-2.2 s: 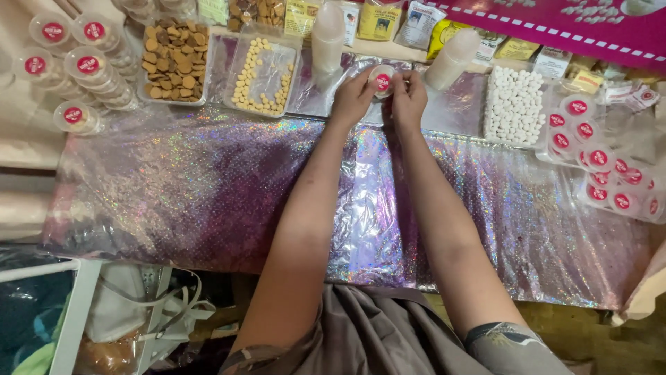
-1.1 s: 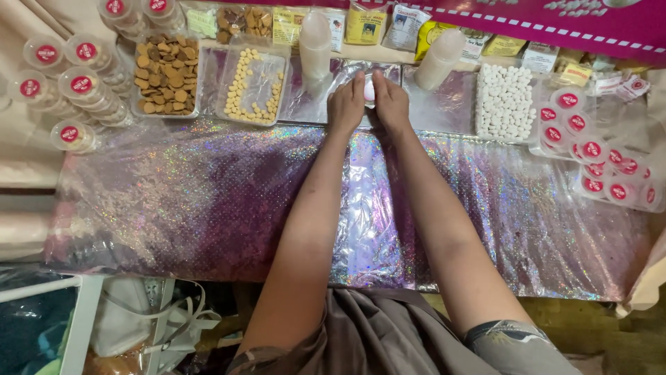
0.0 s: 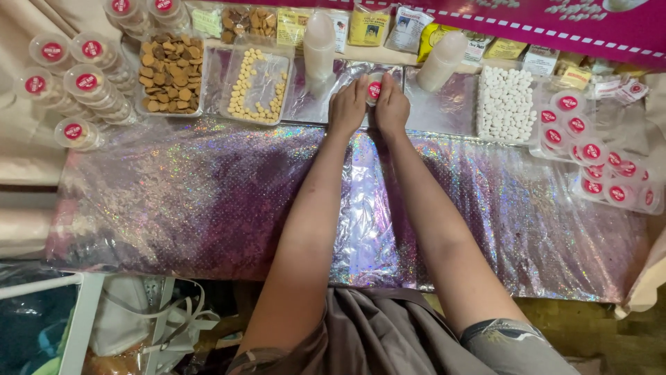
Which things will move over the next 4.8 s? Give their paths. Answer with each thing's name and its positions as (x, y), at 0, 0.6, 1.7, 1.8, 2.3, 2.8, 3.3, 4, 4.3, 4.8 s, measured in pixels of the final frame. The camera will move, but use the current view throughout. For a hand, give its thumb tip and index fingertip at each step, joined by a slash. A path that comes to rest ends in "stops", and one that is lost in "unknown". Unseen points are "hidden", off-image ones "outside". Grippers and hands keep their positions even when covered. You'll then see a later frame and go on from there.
small clear cup with red-labelled lid: (375, 91) (374, 93) (369, 91) (369, 91) (370, 90) (370, 95) (370, 92) (374, 90) (370, 91) (363, 100)
left hand: (365, 77)/(365, 94) (373, 77)/(371, 96) (362, 71)/(363, 78) (362, 72)/(361, 79) (357, 64)/(360, 85) (365, 73)/(366, 91) (365, 71)/(365, 93) (364, 85)/(363, 94) (360, 84)/(360, 94) (356, 86)/(356, 89)
right hand: (386, 72)/(380, 82) (375, 71)/(376, 87) (380, 75)/(373, 86) (379, 73)/(372, 84) (378, 75)/(373, 85) (368, 73)/(367, 91) (377, 71)/(370, 95) (392, 70)/(377, 87) (384, 71)/(376, 87) (363, 73)/(363, 94)

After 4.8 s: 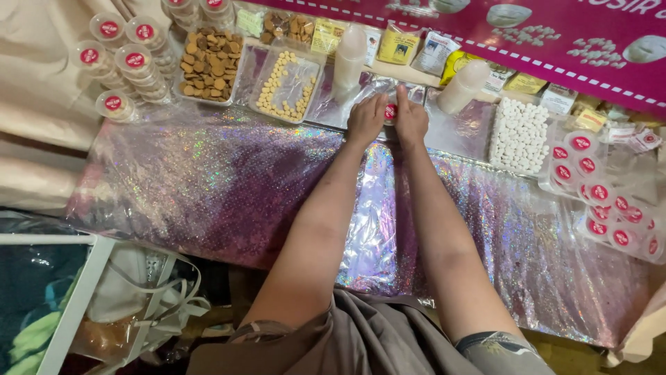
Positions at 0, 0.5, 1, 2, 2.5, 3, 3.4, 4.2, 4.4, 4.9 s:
small clear cup with red-labelled lid: (390, 111) (389, 106) (327, 77) (131, 110) (129, 109) (129, 98) stops
left hand: (387, 97)/(385, 100) (398, 120)/(396, 84) (338, 92)/(329, 49) (160, 103)/(116, 97) (166, 118)/(99, 111) (158, 116)/(98, 111) (170, 118)/(106, 117) (291, 147)/(269, 132) (375, 163)/(367, 140) (424, 71)/(426, 34)
right hand: (397, 85)/(392, 105) (408, 75)/(405, 93) (353, 84)/(342, 106) (348, 116)/(360, 119) (349, 111)/(362, 114) (349, 108)/(361, 113) (350, 107)/(361, 109) (399, 108)/(412, 111) (429, 109)/(445, 110) (447, 110)/(453, 116)

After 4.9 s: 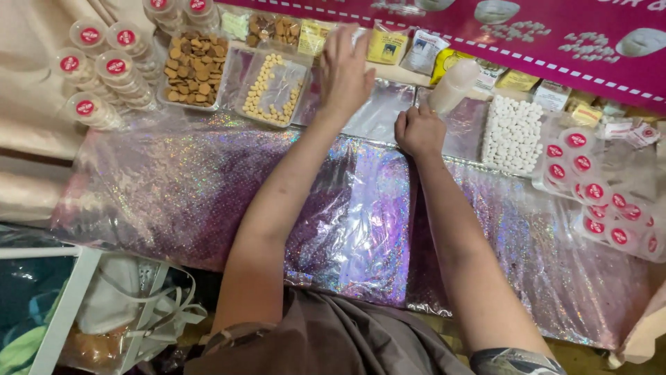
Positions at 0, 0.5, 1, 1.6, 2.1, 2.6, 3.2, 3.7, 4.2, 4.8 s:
small clear plastic cup without lid: (352, 37) (339, 29) (338, 66) (337, 103) (340, 99) (349, 102) stops
left hand: (374, 74)/(372, 38) (349, 45)/(333, 11) unknown
right hand: (402, 112)/(410, 118) (399, 111)/(406, 119) (398, 110)/(405, 118) (396, 113)/(405, 120) (361, 121)/(375, 107) (336, 121)/(370, 89) (337, 113)/(365, 99) stops

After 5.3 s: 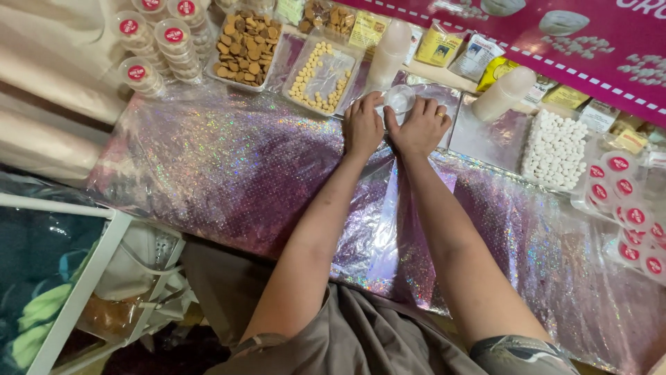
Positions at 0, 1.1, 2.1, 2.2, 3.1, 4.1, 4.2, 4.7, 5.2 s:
small yellow tablet-like pieces: hidden (325, 50) (403, 96) (403, 98) hidden hidden hidden (406, 110) (406, 110)
left hand: (375, 112)/(381, 95) (323, 77)/(320, 66) (406, 99)/(401, 96) (407, 102)/(403, 100) (403, 93)/(399, 108) (402, 95)/(396, 100) (401, 91)/(396, 90) (366, 54)/(361, 45) (337, 44)/(339, 49)
right hand: (385, 109)/(416, 100) (393, 107)/(421, 102) stops

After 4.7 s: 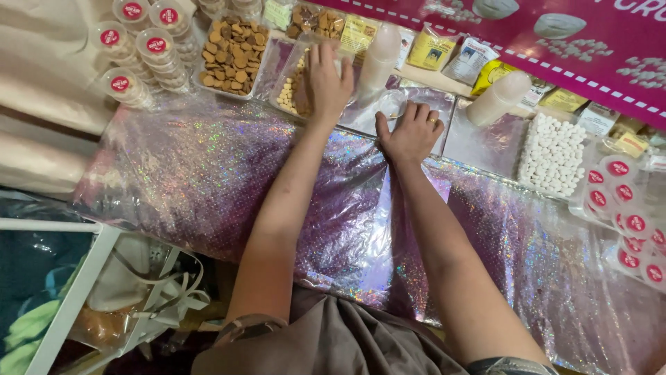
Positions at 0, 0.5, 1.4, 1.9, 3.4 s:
left hand: (350, 59)/(344, 50) (323, 48)/(325, 53) (332, 44)/(322, 45) (391, 101)/(384, 98) (392, 103)/(385, 112)

